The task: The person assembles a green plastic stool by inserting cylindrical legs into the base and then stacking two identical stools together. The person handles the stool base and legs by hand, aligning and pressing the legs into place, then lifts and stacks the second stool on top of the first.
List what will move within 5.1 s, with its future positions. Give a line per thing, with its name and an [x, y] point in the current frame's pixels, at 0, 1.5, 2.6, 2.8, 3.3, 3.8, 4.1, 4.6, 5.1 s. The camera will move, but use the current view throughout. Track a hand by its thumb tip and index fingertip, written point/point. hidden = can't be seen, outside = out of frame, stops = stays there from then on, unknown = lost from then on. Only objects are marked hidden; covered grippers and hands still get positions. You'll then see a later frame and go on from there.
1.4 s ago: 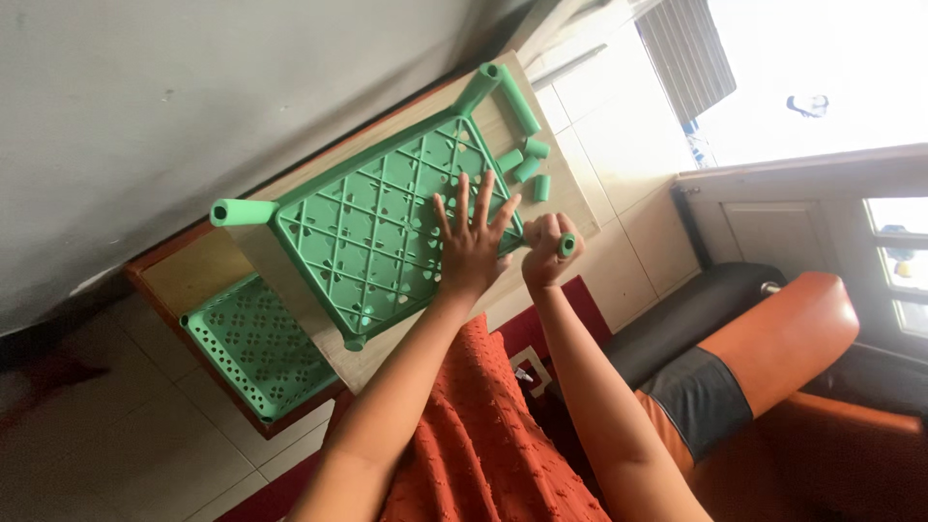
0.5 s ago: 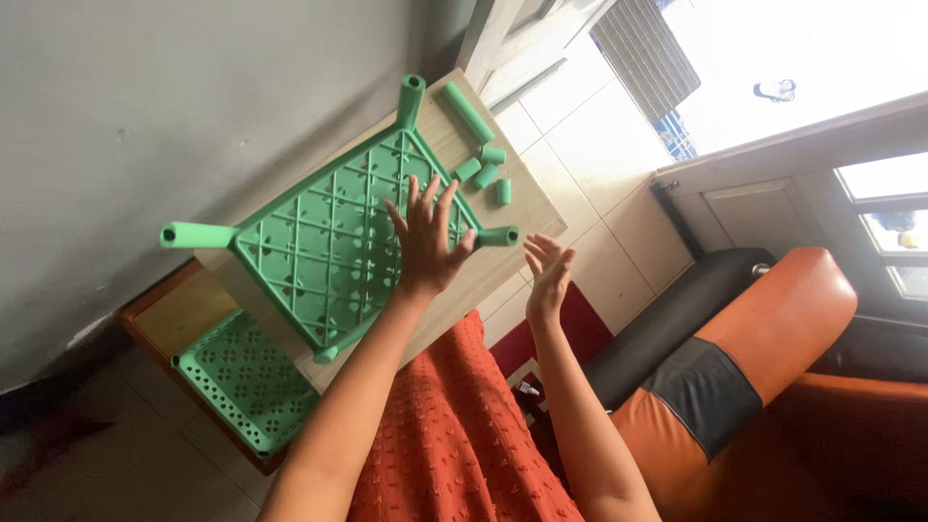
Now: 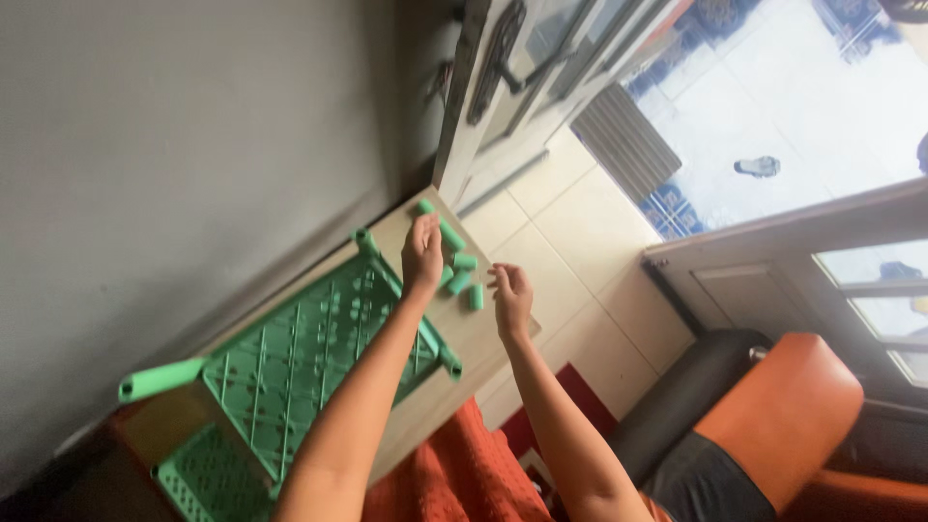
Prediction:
green plastic tiered rack: [304, 362] [304, 362] [304, 362] [304, 362] [334, 351] [338, 349] [352, 334] [353, 323] [371, 314]
green plastic leg tube: [442, 228] [484, 210] [301, 460] [306, 451] [307, 457] [313, 459] [320, 445] [326, 422] [329, 424]
left hand: [437, 223]/[438, 213] [466, 237]/[468, 226] [294, 452]/[295, 429] [308, 467]/[304, 436] [327, 448]/[314, 436] [328, 453]/[298, 441] [335, 434]/[312, 434] [340, 426]/[309, 419] [352, 406]/[307, 388]
right hand: [498, 270]/[493, 267] [496, 191]/[484, 192] [311, 450]/[305, 440] [305, 461]/[298, 448] [270, 465]/[283, 473] [284, 459]/[293, 472] [290, 442]/[300, 456] [336, 441]/[338, 419] [474, 328]/[496, 296]

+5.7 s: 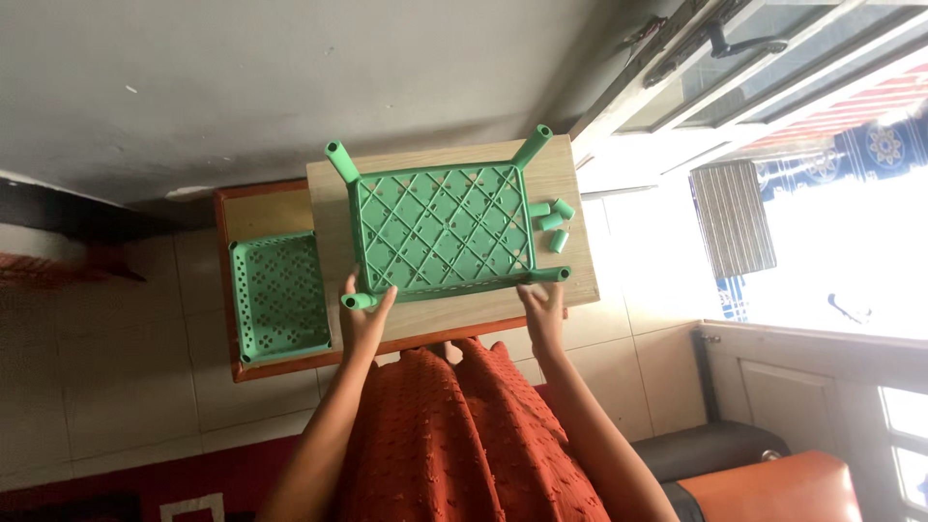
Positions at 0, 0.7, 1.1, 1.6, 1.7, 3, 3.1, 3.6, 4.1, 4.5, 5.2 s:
green plastic leg tube: [360, 302] [326, 306] stops
green perforated basket tray: [281, 297] [281, 297] [281, 297] [281, 297] [281, 297] [269, 304] [261, 303] [222, 301] [214, 294] [314, 311] [516, 204]
left hand: [399, 291]/[363, 267] [223, 390]/[203, 295] [110, 394]/[119, 299] outside/[4, 291] outside/[7, 286] [214, 309]/[213, 305] [197, 303]/[196, 302] [84, 308]/[103, 307] outside/[14, 286] [94, 280]/[120, 282] [337, 273]/[348, 257]
right hand: [520, 288]/[541, 274] [497, 257]/[487, 219] [433, 303]/[412, 237] [182, 308]/[197, 268] [188, 300]/[201, 267] [233, 274]/[248, 268] [240, 276]/[254, 273] [219, 289]/[232, 288] [230, 316]/[242, 304] [346, 364]/[331, 356] [504, 321]/[530, 291]

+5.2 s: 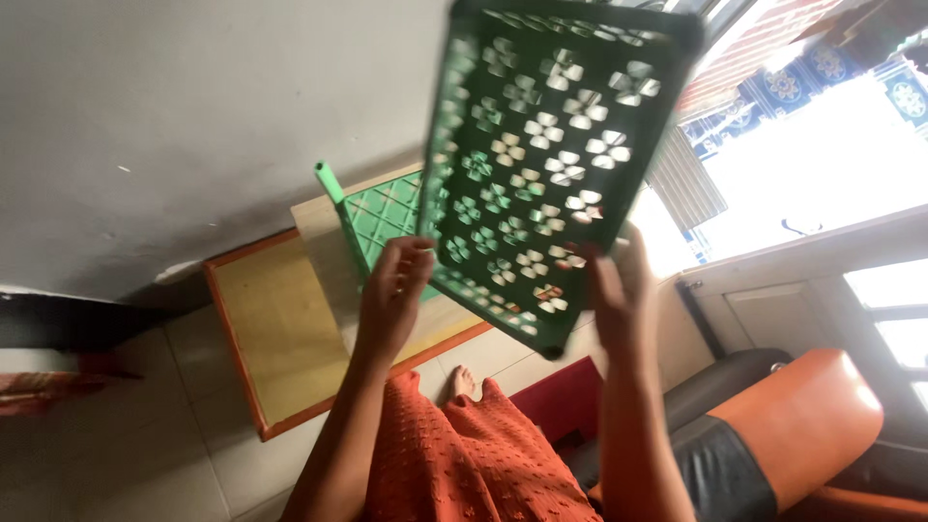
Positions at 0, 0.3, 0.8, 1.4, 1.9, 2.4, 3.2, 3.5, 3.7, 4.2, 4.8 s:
green plastic tiered rack: [384, 215] [384, 215] [384, 215] [384, 215] [384, 215] [384, 215] [553, 201] [587, 175] [586, 180] [578, 172] [554, 156]
green perforated basket tray: [544, 167] [458, 135] [462, 169] [468, 188] [465, 201] [463, 209] [468, 190] [476, 180] [475, 179] [467, 176] [427, 206]
left hand: [434, 255]/[432, 243] [539, 236]/[530, 220] [463, 244]/[456, 224] [475, 270]/[476, 266] [559, 206]/[561, 220] [544, 106]/[525, 104] [556, 104]/[541, 97] [552, 87]/[535, 97] [544, 87]/[527, 97] [520, 107]/[503, 101] [443, 183]/[435, 168]
right hand: [586, 250]/[597, 220] [508, 249]/[548, 198] [604, 202]/[594, 185] [576, 174]/[562, 164] [559, 165]/[545, 149] [565, 157]/[548, 148] [506, 163]/[501, 154] [506, 155]/[505, 142] [513, 156]/[509, 148] [511, 164]/[516, 151] [491, 201]/[502, 167]

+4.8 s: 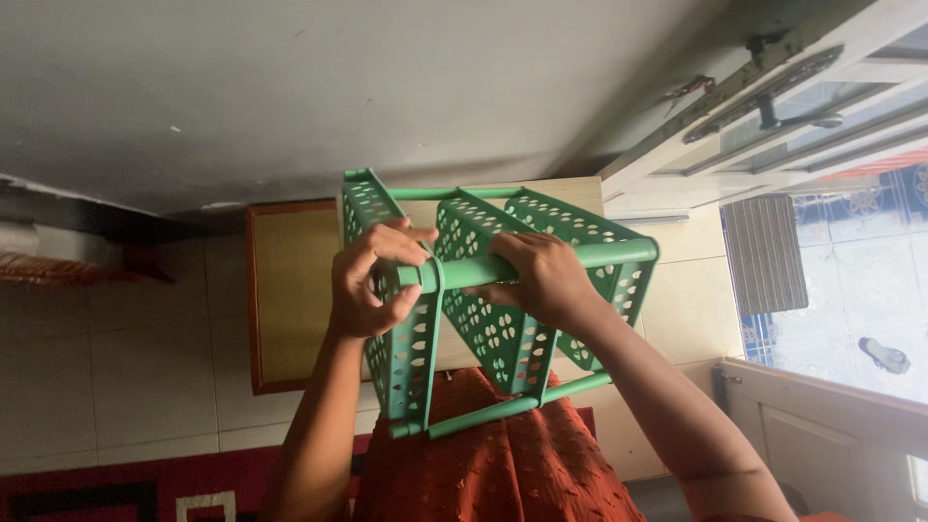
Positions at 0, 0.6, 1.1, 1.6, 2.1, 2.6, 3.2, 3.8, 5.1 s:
green plastic tiered rack: [536, 297] [537, 275] [542, 268] [542, 264] [549, 270] [554, 285] [521, 250] stops
green plastic leg tube: hidden hidden hidden hidden hidden [445, 307] [430, 325] [423, 320] [424, 375]
green perforated basket tray: [389, 302] [383, 287] [391, 285] [394, 283] [399, 289] [407, 311] [385, 270] [382, 261] [376, 266]
left hand: [420, 276]/[416, 259] [389, 291]/[392, 265] [390, 290]/[393, 264] [397, 290]/[401, 268] [406, 276]/[410, 259] [411, 254]/[409, 234] [368, 182]/[374, 173] [357, 210]/[362, 191] [384, 291]/[384, 290]
right hand: [471, 296]/[497, 265] [451, 296]/[476, 263] [451, 297]/[479, 265] [450, 301]/[480, 268] [448, 288]/[484, 270] [444, 268]/[481, 244] [450, 291]/[452, 248] [445, 343]/[449, 323] [440, 319]/[439, 288]

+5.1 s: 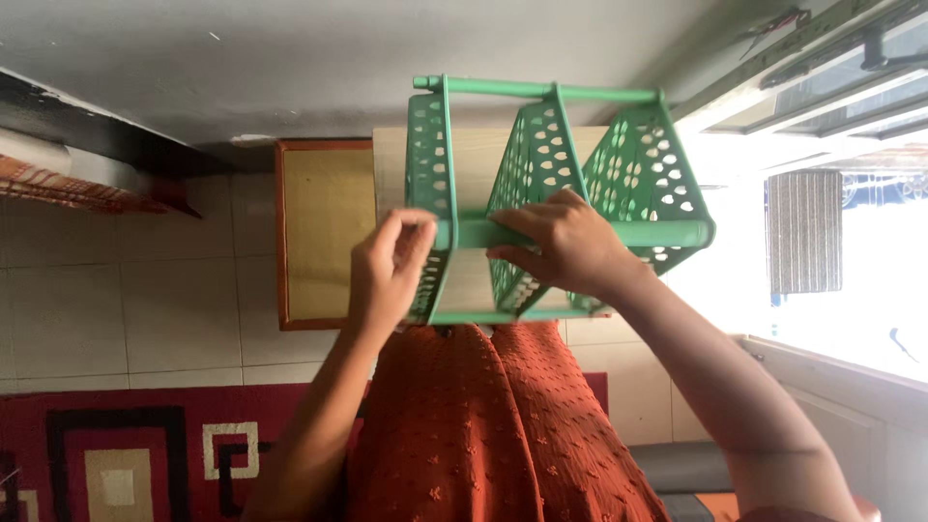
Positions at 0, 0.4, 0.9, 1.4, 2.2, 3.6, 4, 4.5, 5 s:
green plastic tiered rack: [580, 196] [582, 228] [573, 224] [558, 221] [554, 224] [567, 224] [558, 220] [558, 223] [550, 221]
green plastic leg tube: [473, 316] [468, 346] [485, 347] [483, 351] [499, 352] [504, 334] [494, 322] [490, 316] [478, 312]
green perforated basket tray: [428, 200] [425, 226] [424, 233] [415, 250] [423, 260] [439, 231] [431, 218] stops
left hand: [434, 227]/[433, 227] [433, 188]/[422, 198] [416, 184]/[414, 204] [387, 186]/[448, 151] [373, 141]/[428, 134] [430, 228]/[420, 195] [426, 264]/[433, 227] [430, 255]/[436, 220] [409, 282]/[409, 287]
right hand: [495, 259]/[495, 227] [484, 235]/[486, 204] [472, 232]/[513, 205] [486, 252]/[499, 218] [470, 217]/[484, 191] [546, 216]/[547, 234] [537, 201]/[534, 219] [537, 202]/[534, 215] [461, 331]/[465, 300]

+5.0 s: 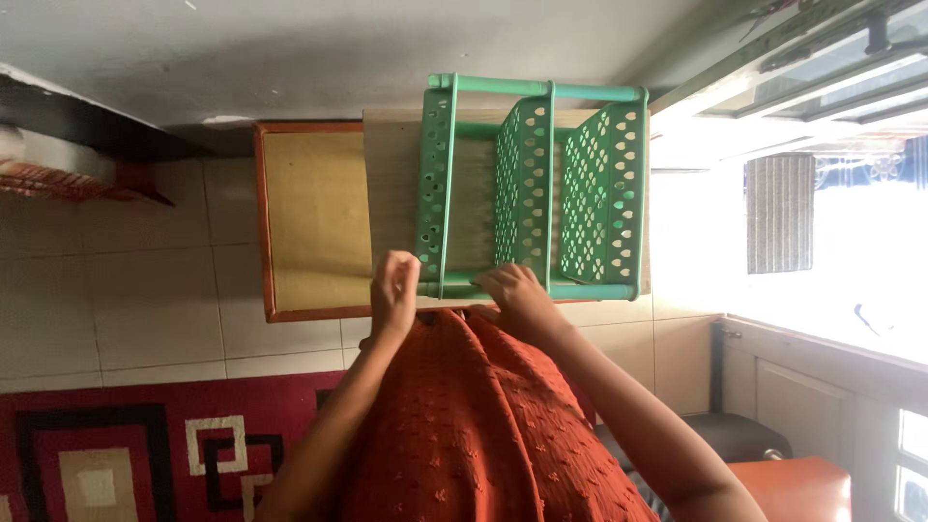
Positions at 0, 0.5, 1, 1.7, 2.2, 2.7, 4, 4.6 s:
green plastic tiered rack: [558, 196] [565, 175] [578, 193] [571, 197] [577, 222] [580, 253] [583, 196] [571, 184]
green plastic leg tube: [486, 290] [493, 271] [506, 227] [526, 205] [517, 202] [520, 200] [509, 119] [507, 108]
green perforated basket tray: [435, 188] [430, 179] [441, 205] [428, 196] [436, 221] [447, 248] [437, 208] [435, 195]
left hand: [413, 261]/[413, 266] [425, 269]/[418, 266] [428, 222]/[452, 205] [459, 189]/[472, 184] [439, 181]/[459, 185] [476, 182]/[474, 191] [421, 179]/[419, 147] [434, 282]/[428, 277]
right hand: [469, 309]/[472, 278] [479, 287]/[478, 260] [501, 248]/[511, 217] [510, 224]/[525, 193] [489, 219]/[521, 200] [496, 213]/[524, 198] [565, 207]/[559, 204] [496, 297]/[500, 261]

